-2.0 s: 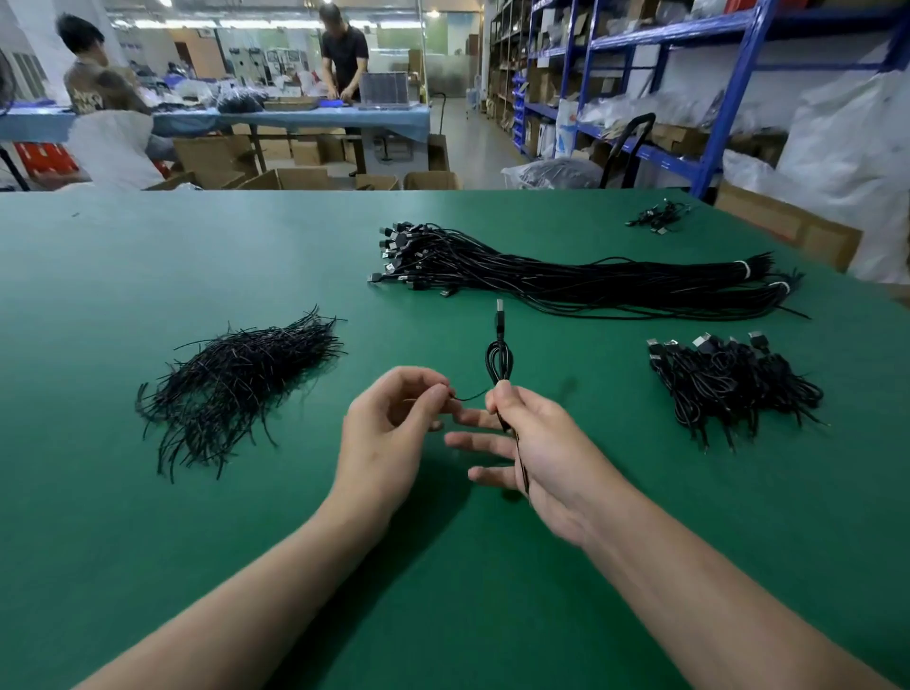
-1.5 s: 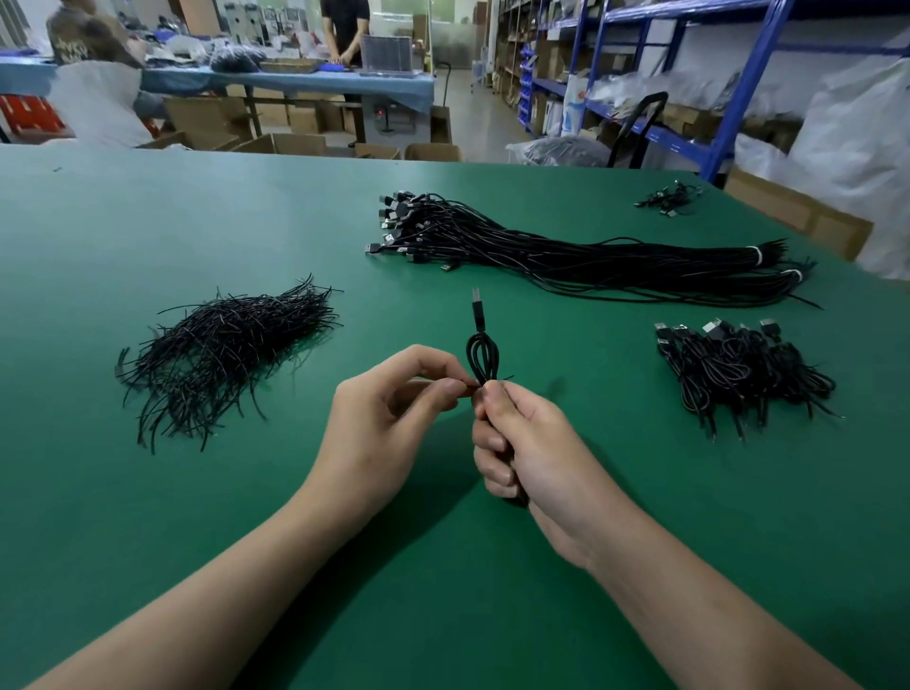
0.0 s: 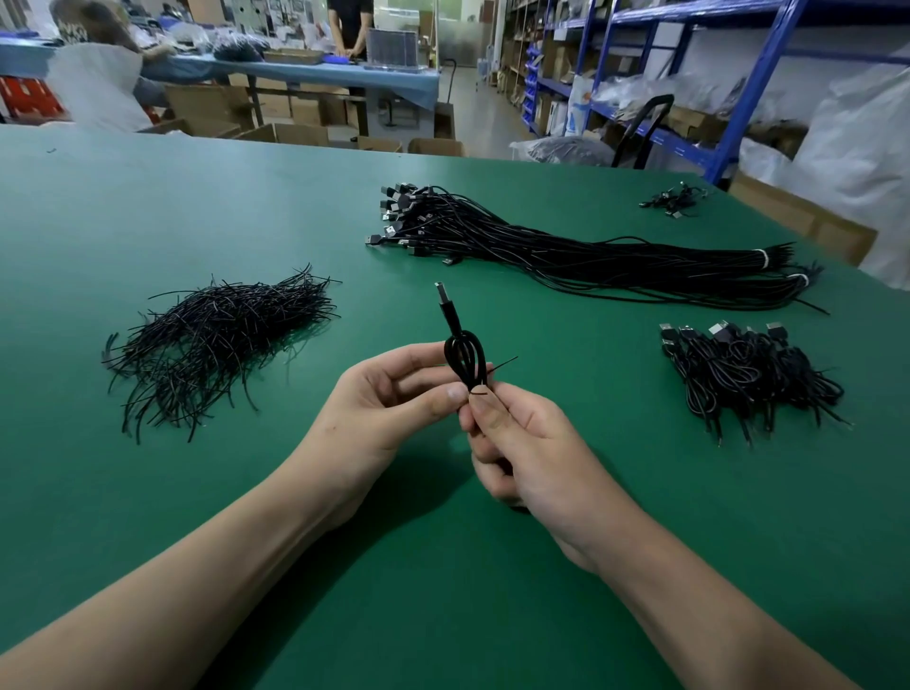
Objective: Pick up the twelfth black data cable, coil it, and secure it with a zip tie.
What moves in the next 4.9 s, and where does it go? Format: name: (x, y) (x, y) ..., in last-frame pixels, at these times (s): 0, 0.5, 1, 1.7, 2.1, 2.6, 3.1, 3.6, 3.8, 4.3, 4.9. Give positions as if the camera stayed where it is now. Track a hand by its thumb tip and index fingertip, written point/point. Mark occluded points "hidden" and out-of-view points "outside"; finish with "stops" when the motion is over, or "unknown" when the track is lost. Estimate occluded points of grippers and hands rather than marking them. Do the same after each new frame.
black USB cable: (473, 377) (469, 385) (455, 389) (459, 394) (471, 396) (461, 385) (453, 385) (457, 390) (455, 390) (459, 396) (461, 396)
thin black twist tie: (488, 374) (487, 399) (474, 398) (476, 392) (479, 390) (476, 380) (471, 382) (474, 387) (470, 387) (474, 392) (469, 398)
left hand: (460, 393)/(471, 356) (474, 405)/(485, 377) (461, 400)/(466, 371) (471, 399)/(468, 371) (475, 404)/(477, 375) (461, 386)/(463, 359) (459, 388)/(463, 355) (466, 391)/(464, 364) (461, 390)/(460, 365) (465, 395)/(468, 377) (462, 399)/(473, 375)
right hand: (475, 391)/(471, 432) (472, 405)/(476, 438) (456, 413)/(443, 436) (468, 397)/(494, 414) (483, 385)/(496, 425) (478, 390)/(477, 398) (470, 404)/(461, 403) (480, 389)/(481, 400) (476, 400)/(478, 409) (478, 397)/(482, 412) (469, 397)/(481, 401)

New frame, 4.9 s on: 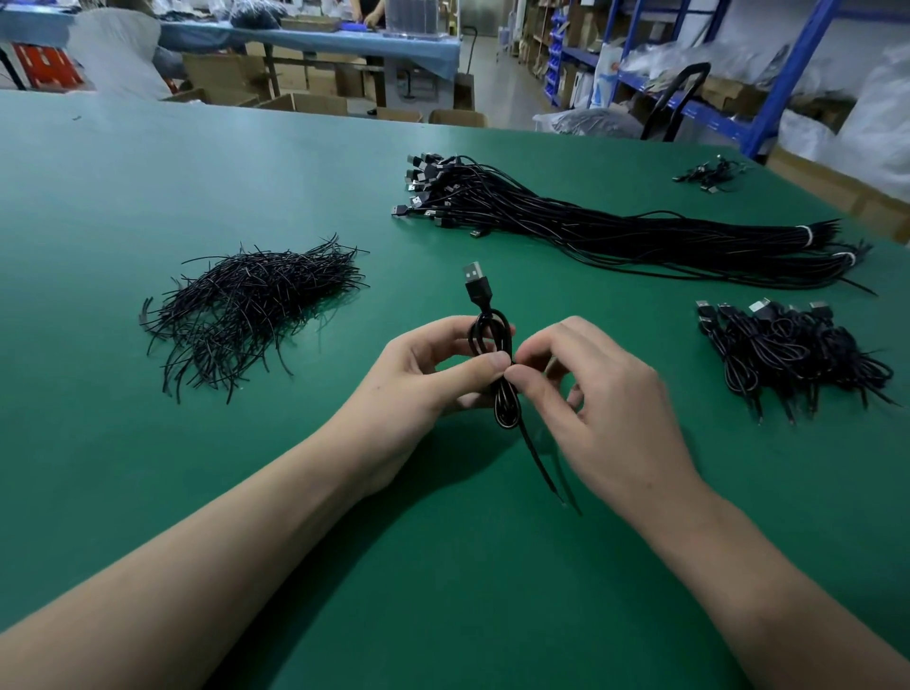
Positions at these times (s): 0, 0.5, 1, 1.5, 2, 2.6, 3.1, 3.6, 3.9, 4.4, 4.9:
black USB cable: (499, 364) (512, 371) (527, 368) (565, 389) (530, 373) (554, 350) (531, 365) (526, 369) (530, 358) (544, 384) (534, 374)
thin black twist tie: (509, 366) (518, 367) (532, 368) hidden hidden (554, 351) hidden hidden hidden hidden hidden
left hand: (502, 366)/(511, 344) (510, 367)/(532, 349) (529, 369)/(534, 333) (518, 362)/(562, 348) (545, 386)/(528, 380) (504, 325)/(518, 357) (537, 371)/(521, 383) (539, 382)/(541, 365) (532, 380)/(533, 365) (506, 366)/(533, 353) (534, 378)/(528, 362)
right hand: (510, 365)/(520, 369) (526, 357)/(544, 402) (546, 339)/(513, 384) (549, 338)/(543, 381) (550, 330)/(533, 406) (563, 321)/(567, 391) (545, 329)/(519, 379) (538, 339)/(564, 403) (542, 336)/(552, 403) (548, 330)/(550, 394) (548, 327)/(559, 392)

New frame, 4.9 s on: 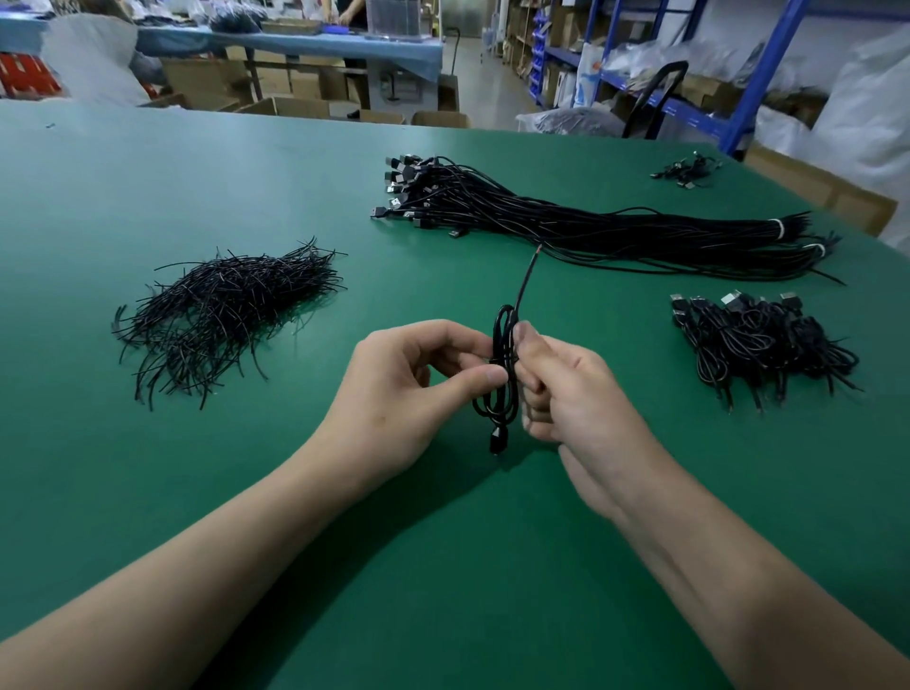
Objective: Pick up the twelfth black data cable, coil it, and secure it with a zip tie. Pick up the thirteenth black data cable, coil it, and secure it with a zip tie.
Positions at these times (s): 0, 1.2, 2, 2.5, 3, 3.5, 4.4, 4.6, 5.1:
black USB cable: (503, 370) (502, 358) (501, 316) (647, 300) hidden hidden (683, 332) stops
black USB cable: hidden hidden hidden hidden hidden hidden (582, 184) (557, 173) (504, 262)
left hand: (504, 374)/(497, 359) (502, 367)/(501, 352) (500, 339)/(494, 327) (496, 298)/(502, 295) (494, 250)/(483, 223) (502, 232)/(506, 214) (552, 148)/(539, 154) (495, 135)/(491, 148) (471, 293)/(494, 306)
right hand: (517, 323)/(527, 387) (513, 330)/(520, 391) (489, 333)/(496, 341) (646, 311)/(672, 317) (617, 351)/(623, 313) (581, 308)/(608, 301) (543, 283)/(567, 258) (544, 283)/(568, 259) (513, 240)/(447, 288)

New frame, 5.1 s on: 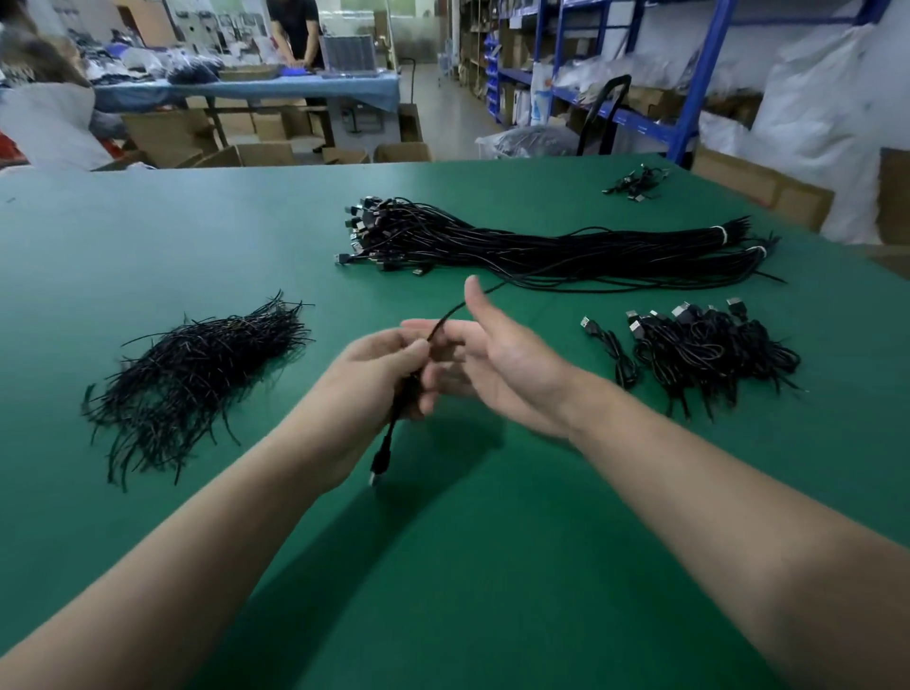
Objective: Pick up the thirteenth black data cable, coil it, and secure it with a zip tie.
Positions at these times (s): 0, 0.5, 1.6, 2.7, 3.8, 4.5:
black USB cable: (452, 312) (513, 363) (408, 356) (483, 428) (526, 462) (482, 379)
left hand: (425, 344)/(448, 353) (472, 462)/(460, 417) (394, 298)/(407, 304) (479, 365)/(426, 390) (446, 335)/(455, 387) (456, 383)/(438, 402)
right hand: (458, 290)/(403, 338) (504, 323)/(467, 346) (428, 407)/(491, 478) (486, 346)/(475, 474) (480, 327)/(501, 410) (440, 392)/(479, 447)

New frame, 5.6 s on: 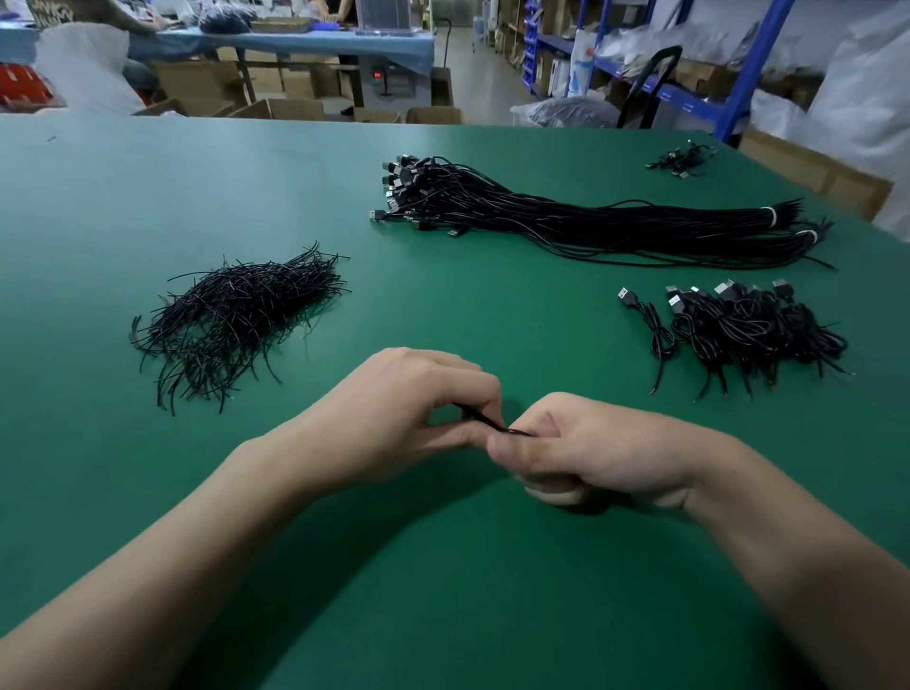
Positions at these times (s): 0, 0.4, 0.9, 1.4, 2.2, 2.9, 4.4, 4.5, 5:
black USB cable: (515, 432) (538, 450) (559, 398) (540, 392) (538, 365) (519, 395) (423, 319) (462, 359) (505, 428)
left hand: (511, 431)/(486, 430) (506, 427)/(481, 425) (509, 404)/(511, 363) (563, 422)/(544, 400) (558, 410)/(520, 380) (537, 392)/(537, 384) (416, 325)/(408, 367) (458, 365)/(445, 380) (487, 404)/(469, 417)
right hand: (478, 448)/(559, 465) (503, 426)/(526, 472) (558, 324)/(550, 370) (542, 326)/(539, 382) (548, 333)/(541, 396) (525, 341)/(490, 389) (493, 379)/(447, 355) (486, 380)/(471, 347) (502, 417)/(523, 450)

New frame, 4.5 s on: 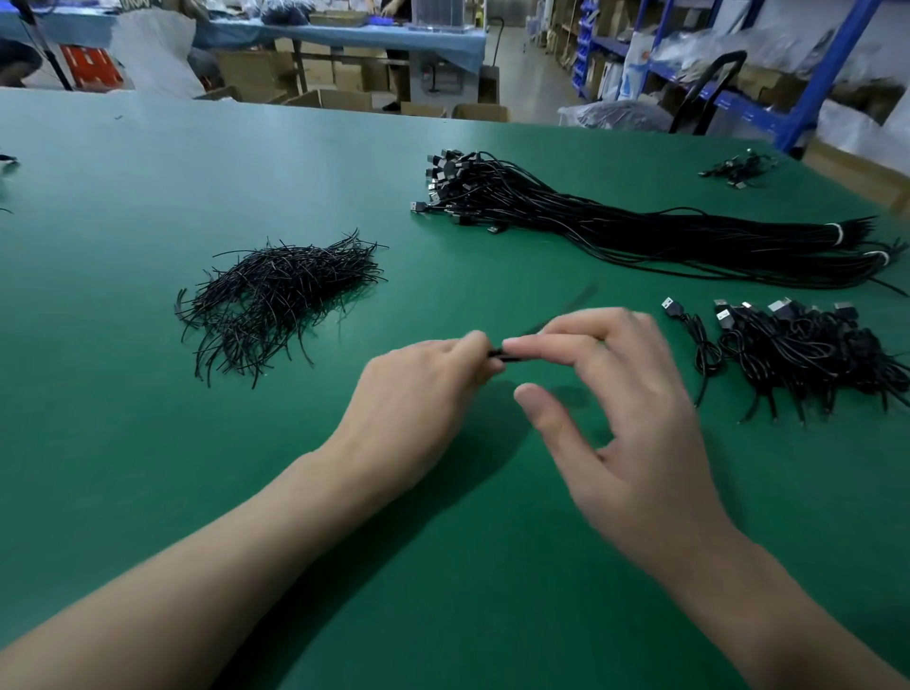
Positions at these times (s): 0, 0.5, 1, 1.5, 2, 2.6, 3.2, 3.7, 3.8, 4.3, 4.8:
black USB cable: (498, 354) (538, 429) (533, 419) (561, 372) (559, 377) (561, 369) (547, 370) (553, 369) (554, 366) (557, 366) (545, 367)
thin black twist tie: hidden hidden hidden hidden hidden (449, 316) (536, 381) (550, 362) (552, 359) (545, 357) (555, 358)
left hand: (494, 359)/(478, 374) (520, 403)/(501, 414) (531, 412)/(510, 413) (378, 277)/(391, 279) (316, 327)/(329, 329) (429, 322)/(435, 325) (522, 383)/(538, 380) (536, 387)/(553, 371) (538, 384)/(548, 374) (527, 382)/(548, 357) (535, 377)/(545, 365)
right hand: (525, 377)/(512, 342) (537, 417)/(555, 453) (533, 420)/(552, 447) (567, 375)/(570, 420) (558, 365)/(553, 407) (560, 358)/(550, 405) (548, 369)/(543, 417) (550, 367)/(551, 416) (554, 363)/(548, 412) (560, 359)/(538, 407) (549, 368)/(532, 413)

